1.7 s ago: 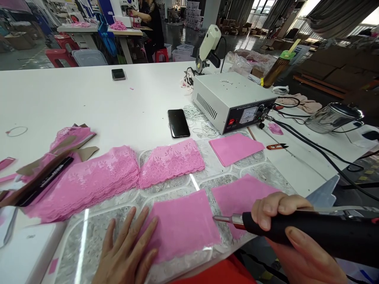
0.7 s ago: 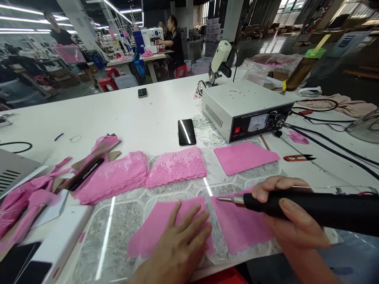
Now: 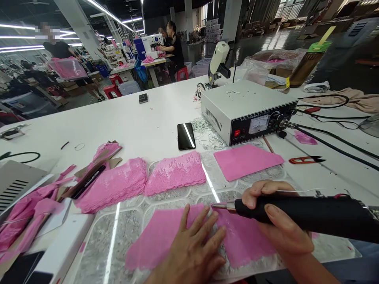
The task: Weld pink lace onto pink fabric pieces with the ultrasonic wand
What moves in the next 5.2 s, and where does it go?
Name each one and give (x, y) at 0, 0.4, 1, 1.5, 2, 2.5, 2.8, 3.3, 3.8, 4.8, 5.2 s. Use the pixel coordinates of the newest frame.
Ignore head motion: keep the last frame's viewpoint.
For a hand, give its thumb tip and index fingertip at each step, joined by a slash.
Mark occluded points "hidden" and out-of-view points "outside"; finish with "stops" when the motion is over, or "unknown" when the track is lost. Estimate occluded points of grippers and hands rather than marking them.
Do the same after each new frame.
black ultrasonic welding wand: (302, 213) (303, 213) (302, 217) (301, 221) (314, 237) (327, 245) (348, 222) (329, 213) (369, 209) outside outside
left hand: (221, 255)/(226, 230) (221, 254)/(226, 229) (197, 228)/(213, 217) (199, 228)/(218, 217) (200, 228)/(217, 220) (202, 228)/(218, 218) (201, 229)/(218, 217) (199, 228)/(218, 216) (204, 226)/(217, 216) (201, 234)/(220, 222) (254, 245)/(262, 229)
right hand: (268, 203)/(267, 196) (266, 200)/(267, 195) (287, 213)/(279, 203) (280, 214)/(276, 207) (299, 233)/(291, 223) (297, 242)/(291, 232) (316, 214)/(313, 202) (300, 206)/(297, 196) (335, 201)/(334, 191) (371, 204)/(371, 192) (377, 208)/(377, 195)

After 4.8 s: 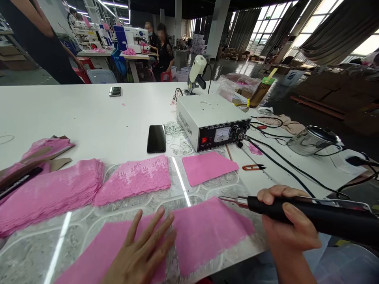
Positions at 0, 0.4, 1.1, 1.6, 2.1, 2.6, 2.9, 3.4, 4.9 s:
black ultrasonic welding wand: (308, 215) (315, 219) (312, 217) (307, 217) (304, 215) (326, 230) (328, 229) (361, 246) outside
left hand: (155, 247)/(177, 231) (205, 252)/(214, 234) (216, 239)/(224, 223) (222, 239)/(224, 217) (222, 238)/(224, 217) (214, 234)/(222, 215) (213, 233)/(221, 214) stops
right hand: (284, 206)/(284, 196) (286, 209)/(287, 199) (281, 205)/(283, 196) (279, 205)/(281, 195) (279, 203)/(281, 197) (297, 216)/(298, 207) (294, 213)/(295, 206) (325, 229)/(323, 217) (345, 240)/(343, 232)

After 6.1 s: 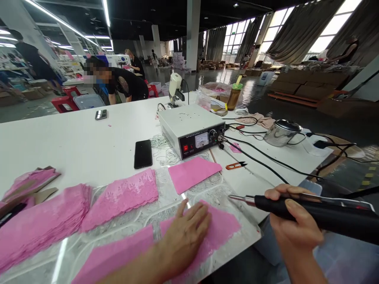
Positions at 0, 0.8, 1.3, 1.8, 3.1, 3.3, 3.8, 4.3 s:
black ultrasonic welding wand: (314, 213) (267, 214) (244, 214) stops
pink fabric-lined lace panel: (115, 254) (115, 254) (115, 254) (115, 254) (106, 275) (64, 235) (36, 237) hidden
pink fabric-lined lace panel: (216, 228) (175, 253) (137, 276) (126, 278) (89, 283) (44, 241) (23, 235) (27, 236)
pink lace piece: (121, 197) (121, 197) (121, 197) (121, 197) (121, 197) (121, 197) (121, 197) (115, 205)

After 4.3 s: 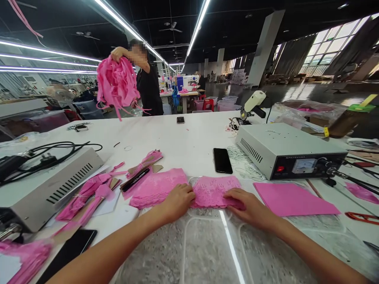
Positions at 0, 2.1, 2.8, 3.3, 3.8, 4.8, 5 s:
pink lace piece: (214, 191) (219, 258) (206, 256) (226, 275) (299, 274) (318, 275) (318, 275)
pink lace piece: hidden (211, 266) (198, 274) (215, 280) (239, 258) (269, 259) (269, 259)
left hand: (197, 203)/(196, 200) (174, 256)/(177, 264) (178, 248)/(184, 256) (183, 253)/(186, 248) (192, 261)/(204, 256) (261, 214)/(259, 215) (278, 206)/(274, 196)

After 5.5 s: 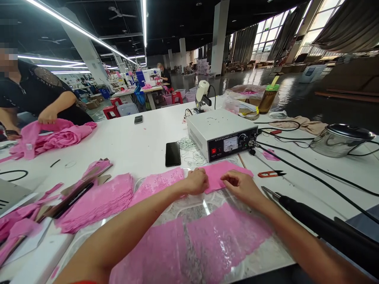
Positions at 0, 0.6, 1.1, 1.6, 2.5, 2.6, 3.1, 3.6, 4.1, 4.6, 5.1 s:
plain pink fabric piece: (220, 174) (221, 175) (229, 236) (226, 239) (227, 239) (227, 239) (228, 232) (228, 223) (230, 227) (231, 231) (231, 230)
left hand: (212, 188)/(210, 180) (211, 185)/(209, 181) (205, 258)/(206, 268) (208, 263)/(206, 274) (202, 258)/(201, 269) (202, 258)/(202, 269) (228, 276)/(222, 260) (238, 259)/(235, 252) (226, 248)/(232, 261) (226, 245)/(229, 260) (227, 245)/(232, 257)
right hand: (224, 180)/(221, 182) (233, 183)/(227, 183) (251, 240)/(241, 242) (254, 248)/(242, 243) (249, 244)/(245, 251) (249, 243)/(244, 251) (248, 243)/(246, 252) (249, 241)/(247, 254) (251, 241)/(249, 257) (249, 241)/(249, 255) (250, 241)/(247, 250)

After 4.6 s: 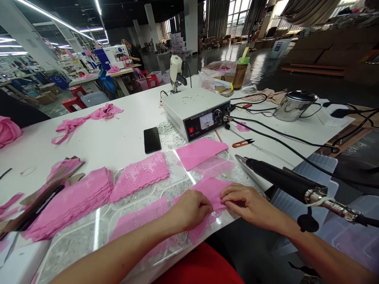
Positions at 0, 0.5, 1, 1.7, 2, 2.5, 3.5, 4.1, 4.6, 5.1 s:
plain pink fabric piece: (208, 197) (209, 197) (210, 201) (211, 200) (210, 201) (212, 202) (200, 208) (200, 206) (200, 201) (199, 205)
sheer pink fabric piece: (214, 166) (214, 166) (214, 166) (214, 166) (214, 166) (214, 166) (214, 166) (219, 169) (209, 159) (214, 180)
left hand: (205, 210)/(209, 220) (206, 210)/(211, 218) (205, 211)/(212, 217) (203, 213)/(212, 215) (203, 212)/(213, 215) (203, 211)/(212, 214) (202, 161)/(200, 154) (213, 179)/(212, 176) (204, 151)/(202, 147) (211, 184)/(218, 180)
right hand: (223, 201)/(224, 212) (224, 201)/(222, 209) (225, 198)/(225, 206) (227, 187)/(226, 190) (227, 187)/(226, 190) (227, 184)/(228, 188) (227, 186)/(226, 191) stops

